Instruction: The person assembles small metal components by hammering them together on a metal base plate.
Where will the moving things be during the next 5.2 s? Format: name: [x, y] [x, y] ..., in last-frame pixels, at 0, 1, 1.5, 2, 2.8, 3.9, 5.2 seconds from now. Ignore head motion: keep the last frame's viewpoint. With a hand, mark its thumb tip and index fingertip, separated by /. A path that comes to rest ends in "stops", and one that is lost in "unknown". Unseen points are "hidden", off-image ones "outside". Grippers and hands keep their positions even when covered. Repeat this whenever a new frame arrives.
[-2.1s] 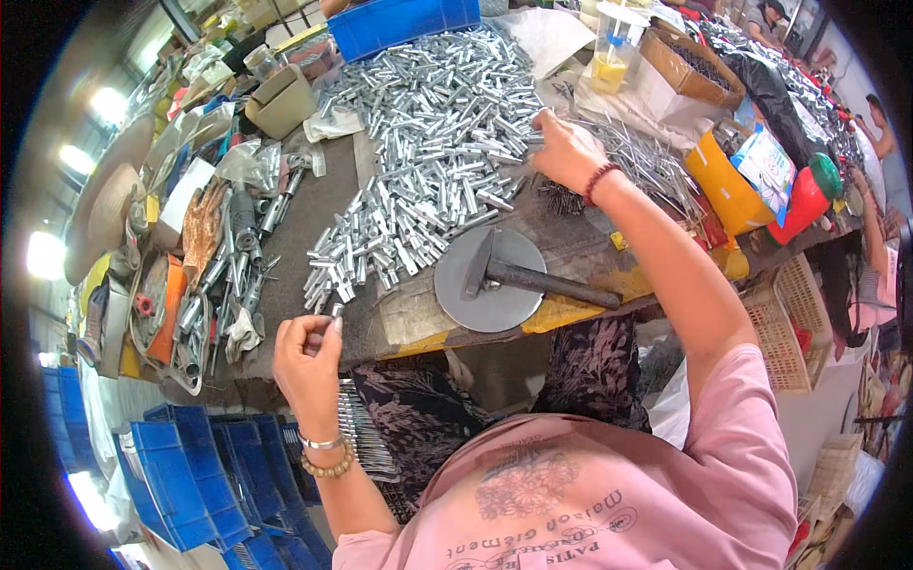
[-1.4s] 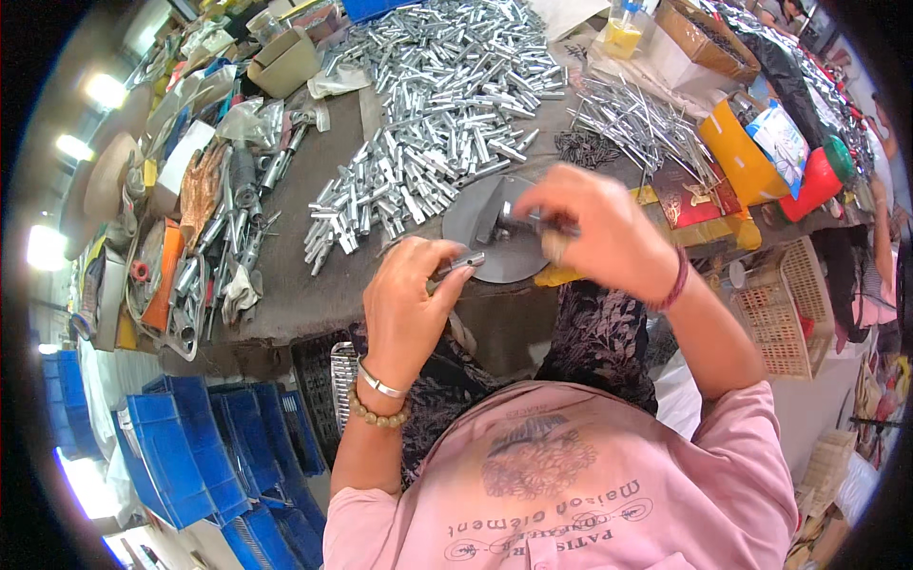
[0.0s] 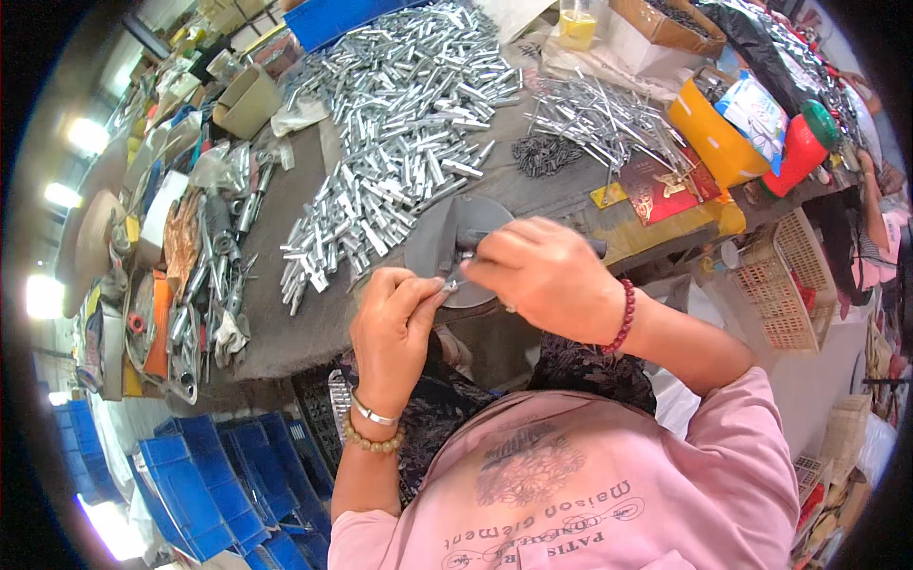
hammer with dark handle: [474, 238] [474, 238] [474, 238] [474, 238] [490, 257] [490, 235] [490, 235]
silver metal socket: [447, 288] [448, 288] [447, 286] [448, 285] [448, 284] [450, 292] [347, 406]
thin metal rod: [465, 279] [491, 272] hidden hidden [482, 277] [481, 330] hidden
left hand: [439, 295]/[434, 288] [439, 297]/[436, 286] [438, 295]/[435, 284] [428, 300]/[424, 287] [437, 294]/[434, 282] [441, 318]/[410, 276] [359, 397]/[345, 403]
right hand: [502, 286]/[486, 275] [564, 179]/[552, 153] [475, 281]/[430, 247] [448, 303]/[422, 277] [547, 285]/[496, 247] [503, 363]/[484, 350] [532, 291]/[500, 264]

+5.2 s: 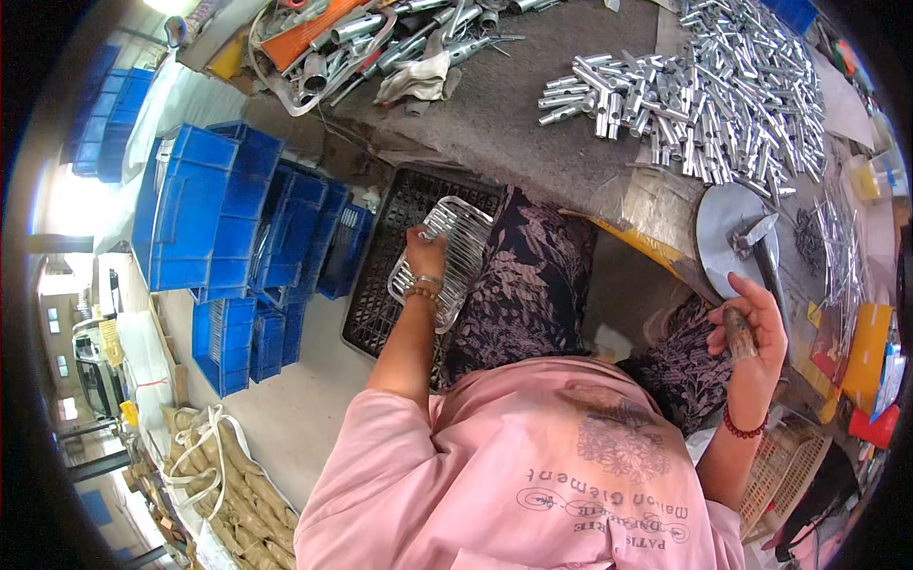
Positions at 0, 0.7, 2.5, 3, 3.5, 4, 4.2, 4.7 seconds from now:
left hand: [444, 236]/[424, 229] [408, 209]/[399, 208] [691, 243]/[699, 230] [687, 250]/[697, 237] stops
right hand: [730, 317]/[732, 274] [716, 322]/[717, 279] [744, 304]/[748, 289] [736, 297]/[739, 288] [752, 295]/[759, 276] [800, 278]/[808, 265] [795, 276]/[804, 263] [730, 283]/[732, 263]

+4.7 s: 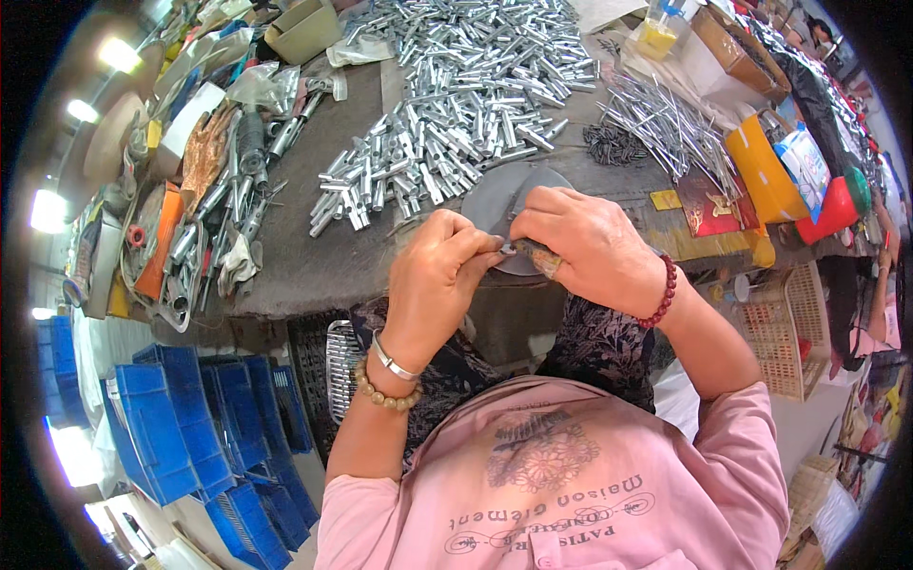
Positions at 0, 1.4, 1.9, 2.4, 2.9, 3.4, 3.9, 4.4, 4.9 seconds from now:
hammer with dark handle: [531, 191] [557, 217] [571, 206] stops
silver metal socket: [505, 248] [501, 248] [500, 241] [472, 264] [324, 364] [339, 365] hidden hidden hidden
thin metal rod: hidden [543, 243] [531, 281] [499, 315] hidden hidden hidden hidden hidden
silver metal socket: hidden hidden hidden hidden hidden hidden hidden [328, 210] [428, 238]
left hand: [490, 257]/[490, 245] [488, 258]/[490, 242] [479, 264]/[468, 218] [477, 287]/[444, 246] [331, 371]/[316, 369] [349, 357]/[336, 363] [261, 298]/[251, 291] [323, 223]/[321, 206] [433, 249]/[425, 233]
right hand: [542, 253]/[528, 238] [598, 246]/[569, 207] [557, 316]/[547, 292] [523, 354]/[509, 328] [587, 270]/[557, 236] [589, 270]/[564, 239] [581, 286]/[553, 257] [591, 297]/[576, 267] [650, 153]/[654, 142]

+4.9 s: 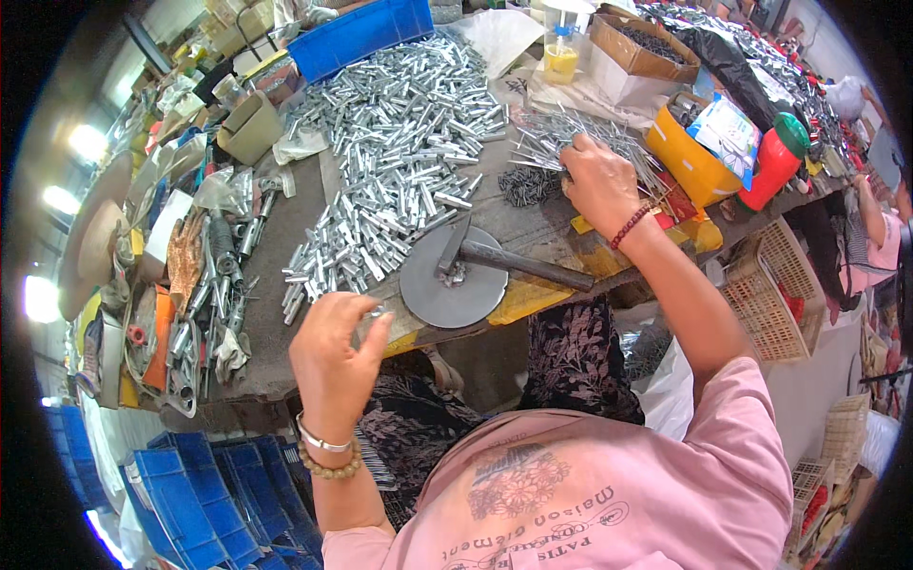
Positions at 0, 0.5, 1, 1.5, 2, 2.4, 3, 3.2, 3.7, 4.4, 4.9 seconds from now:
hammer with dark handle: [506, 261] [506, 261] [506, 261] [506, 261] [506, 261] [506, 261] [506, 261] [506, 261] [506, 261] [506, 261] [486, 263]
silver metal socket: [374, 312] [438, 302] [437, 306] [440, 307] [439, 308] [436, 309] [440, 307] stops
thin metal rod: hidden [561, 240] [465, 295] [462, 297] [457, 303] [476, 295] [481, 292] [473, 295] hidden hidden [481, 295]
left hand: [380, 320]/[370, 309] [437, 311]/[429, 302] stops
right hand: [569, 178]/[570, 168] [571, 229]/[568, 208] [508, 295]/[492, 286] [500, 300]/[489, 295] [494, 304]/[477, 296] [569, 209]/[564, 196] [559, 202]/[561, 190] [497, 277]/[483, 261] [471, 307]/[455, 293] [461, 307]/[451, 299] [535, 281]/[490, 245]

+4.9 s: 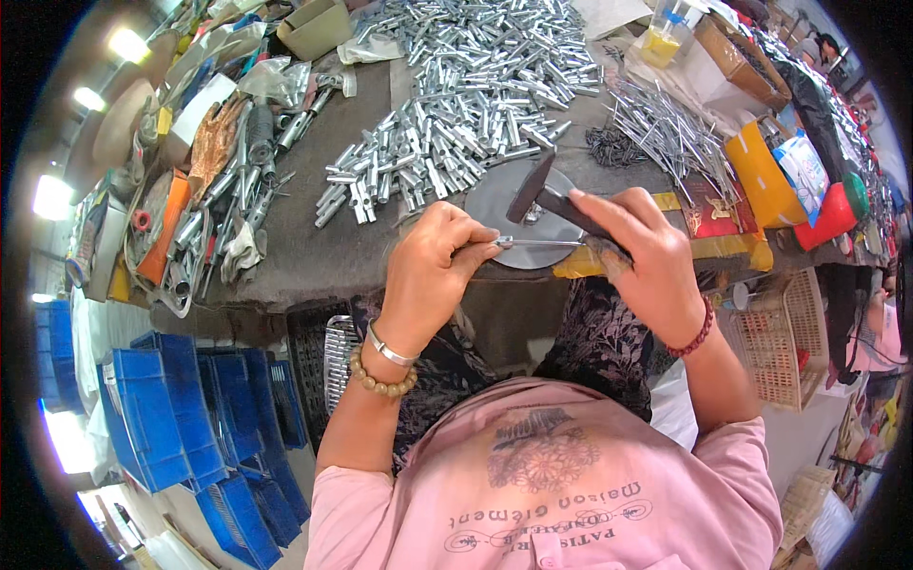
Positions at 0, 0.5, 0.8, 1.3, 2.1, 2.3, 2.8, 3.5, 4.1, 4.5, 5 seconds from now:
silver metal socket: [502, 241] [499, 242] [498, 242] [496, 241] [499, 248] [508, 239] [474, 260] [338, 377] hidden hidden hidden
thin metal rod: [546, 242] [544, 240] [538, 240] [544, 240] [534, 260] [531, 284] [496, 313] hidden hidden hidden hidden
left hand: [487, 252]/[486, 239] [486, 253]/[486, 238] [484, 255]/[485, 239] [485, 251]/[484, 237] [484, 252]/[491, 230] [484, 270]/[477, 222] [476, 288]/[437, 241] [348, 370]/[333, 371] [282, 347]/[282, 349] [380, 214]/[344, 183] [372, 240]/[365, 225]
right hand: [609, 243]/[581, 191] [618, 251]/[586, 201] [601, 260]/[564, 222] [619, 257]/[580, 220] [575, 286]/[575, 270] [550, 322]/[539, 296] [520, 355]/[498, 311] [586, 258]/[568, 204] [579, 277]/[557, 225] [568, 293]/[546, 246] [630, 238]/[620, 209]

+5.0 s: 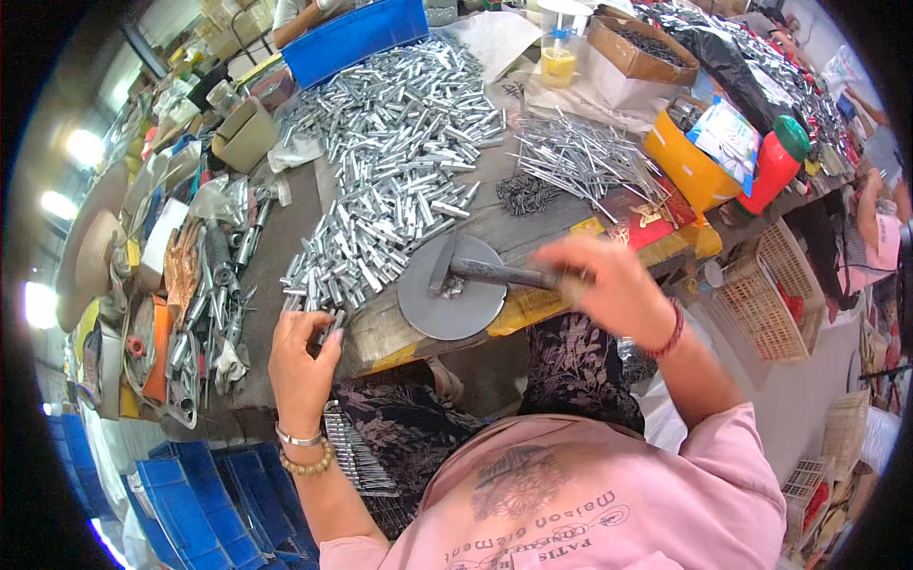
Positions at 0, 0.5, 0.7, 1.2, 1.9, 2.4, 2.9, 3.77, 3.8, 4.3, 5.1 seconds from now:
hammer with dark handle: [502, 274] [502, 274] [502, 274] [502, 274] [502, 274] [502, 274] [502, 274] [502, 274] [502, 274] [485, 261] [466, 306]
silver metal socket: [334, 325] [339, 326] [364, 326] [435, 318] [437, 317] [438, 320] [439, 322] [441, 316] [440, 317] [442, 315] [436, 319]
thin metal rod: hidden hidden [572, 181] [464, 308] [458, 308] [454, 314] [478, 305] stops
left hand: [334, 336]/[325, 324] [336, 332]/[328, 327] [366, 334]/[357, 327] [428, 328]/[423, 313] stops
right hand: [558, 278]/[540, 254] [577, 173]/[569, 168] [569, 195]/[563, 178] [504, 312]/[492, 305] [496, 315]/[487, 307] [488, 312]/[479, 306] [542, 217]/[531, 201] [469, 310]/[452, 302] [468, 311]/[452, 303] [520, 281]/[492, 252] [529, 322]/[479, 301]

